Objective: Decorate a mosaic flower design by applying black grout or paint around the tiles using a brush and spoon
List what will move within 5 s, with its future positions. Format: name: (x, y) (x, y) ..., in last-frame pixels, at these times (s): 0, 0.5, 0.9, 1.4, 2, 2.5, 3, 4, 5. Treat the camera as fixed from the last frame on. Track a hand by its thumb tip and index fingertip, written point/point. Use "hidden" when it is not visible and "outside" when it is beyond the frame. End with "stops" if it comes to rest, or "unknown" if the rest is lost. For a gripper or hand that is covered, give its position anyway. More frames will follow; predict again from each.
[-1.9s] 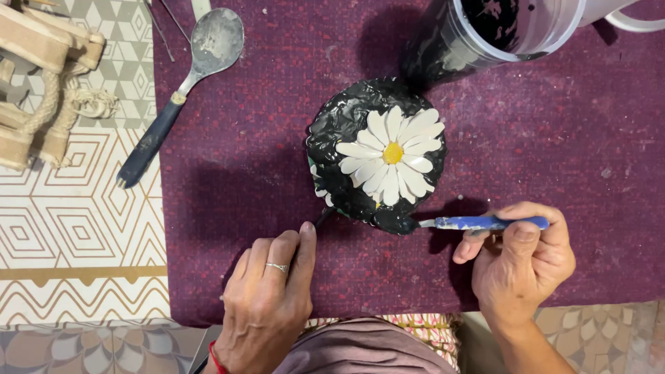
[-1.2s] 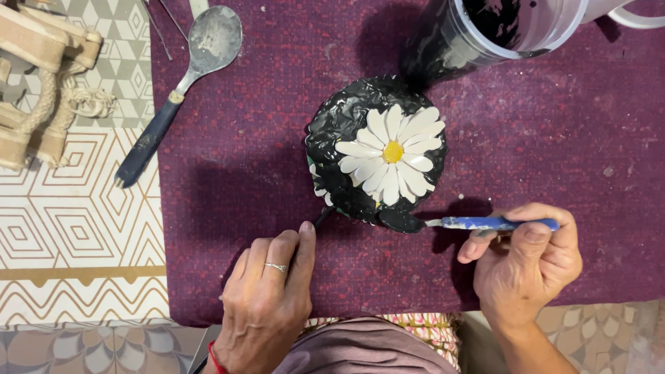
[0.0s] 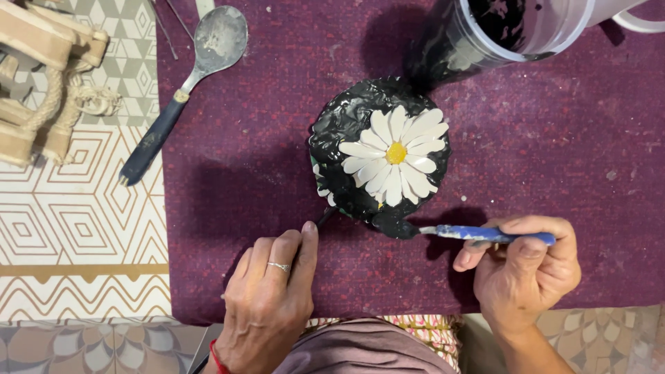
blue-handled spoon: (462, 232) (454, 227) (456, 227) (459, 223) (466, 223) (473, 227) (479, 235) (495, 240) (446, 266)
right hand: (534, 244)/(513, 234) (516, 233)/(498, 224) (520, 235)/(501, 223) (527, 230)/(505, 219) (535, 231)/(514, 223) (544, 239)/(525, 229) (549, 250)/(529, 240) (573, 257)/(546, 247) (501, 289)/(487, 281)

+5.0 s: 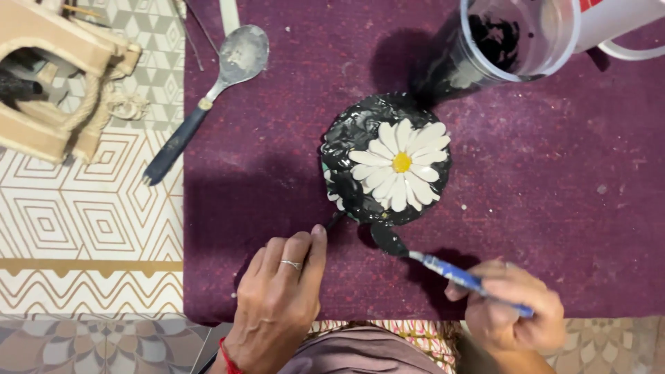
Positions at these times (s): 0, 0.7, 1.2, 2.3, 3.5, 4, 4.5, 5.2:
blue-handled spoon: (449, 271) (435, 260) (442, 262) (457, 266) (651, 191) (522, 15) outside hidden
clear plastic cup with black grout: (492, 44) (492, 44) (492, 44) (492, 44) (492, 44) (492, 44) (492, 44) (498, 25)
left hand: (303, 254)/(318, 227) (307, 251)/(318, 226) (307, 251)/(317, 227) (306, 251)/(315, 228) (302, 260)/(317, 229) (297, 277)/(317, 244) (272, 234)/(298, 235) (457, 105)/outside
right hand: (502, 293)/(488, 285) (481, 291)/(469, 275) (489, 294)/(477, 278) (487, 297)/(500, 290) outside (533, 18)/outside outside (518, 5)/outside

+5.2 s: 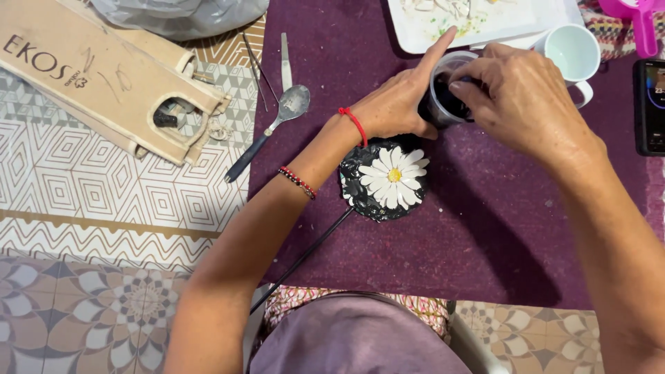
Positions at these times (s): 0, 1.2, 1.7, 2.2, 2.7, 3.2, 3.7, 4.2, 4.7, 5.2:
blue-handled spoon: hidden (533, 67) (546, 124) (403, 248) (389, 242) (395, 233) (396, 233) (395, 230) (394, 233) (394, 242)
clear plastic cup with black grout: (451, 93) (460, 79) stops
left hand: (432, 139)/(453, 26) (440, 124)/(446, 15) (429, 129)/(430, 31) (319, 249)/(318, 236) (309, 246)/(324, 234) stops
right hand: (457, 86)/(460, 73) (625, 55)/(587, 59) (611, 128)/(587, 122) (418, 274)/(423, 265) (398, 267)/(403, 256) (412, 253)/(414, 248) (413, 254)/(415, 249) (408, 251)/(411, 245) (406, 256)/(409, 250) (408, 263)/(411, 257)

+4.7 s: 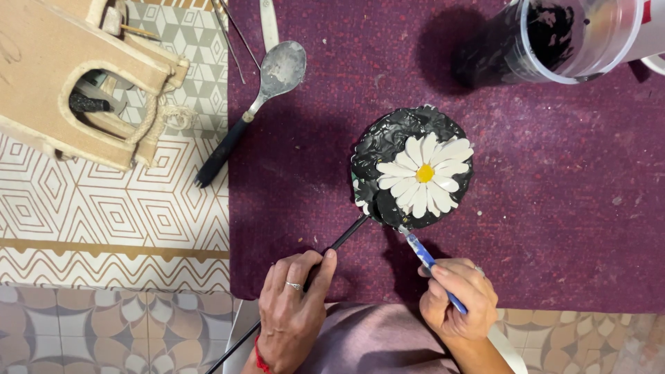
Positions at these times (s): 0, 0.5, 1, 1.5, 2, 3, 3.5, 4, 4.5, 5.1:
blue-handled spoon: (420, 250) (419, 260) (416, 265) (423, 264) (413, 264) (422, 280) (422, 275) (432, 272) (411, 265) (405, 269)
right hand: (436, 283)/(440, 274) (438, 291)/(440, 281) (432, 299)/(436, 285) (438, 300)/(442, 286) (438, 283)/(425, 285) (446, 299)/(436, 301) (435, 312)/(438, 295) (452, 311)/(451, 295) (430, 302)/(429, 284) (425, 307)/(427, 290)

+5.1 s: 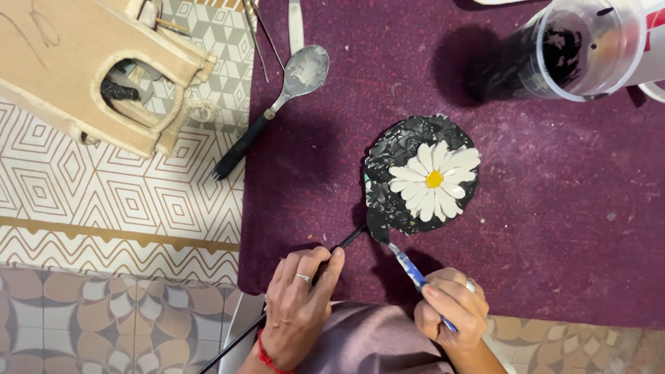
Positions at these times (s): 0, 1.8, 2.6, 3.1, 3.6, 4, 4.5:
blue-handled spoon: (410, 269) hidden (493, 200) (549, 194) (569, 223) outside outside
daisy mosaic disc on black rod: (422, 175) (422, 175) (427, 162) (461, 176) (529, 207) (615, 279) (598, 181)
left hand: (317, 262)/(339, 252) (441, 110)/(481, 32) (258, 324)/(266, 315) outside unknown

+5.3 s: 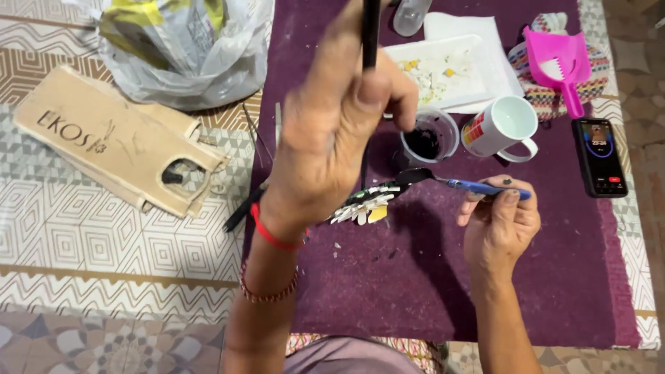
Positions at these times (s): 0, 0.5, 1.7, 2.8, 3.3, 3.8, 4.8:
blue-handled spoon: (463, 186) (450, 182) (443, 177) (443, 185) (443, 186) (442, 183) (454, 179)
daisy mosaic disc on black rod: (364, 202) (355, 187) (358, 188) (361, 190) (364, 190) stops
left hand: (377, 78)/outside (355, 74)/(353, 16) (370, 72)/outside (374, 74)/(377, 1) stops
right hand: (512, 192)/(495, 185) (491, 191)/(487, 187) (483, 180)/(480, 176) (483, 197)/(479, 188) (483, 199)/(479, 189) (482, 193)/(477, 183) (494, 186)/(490, 179)

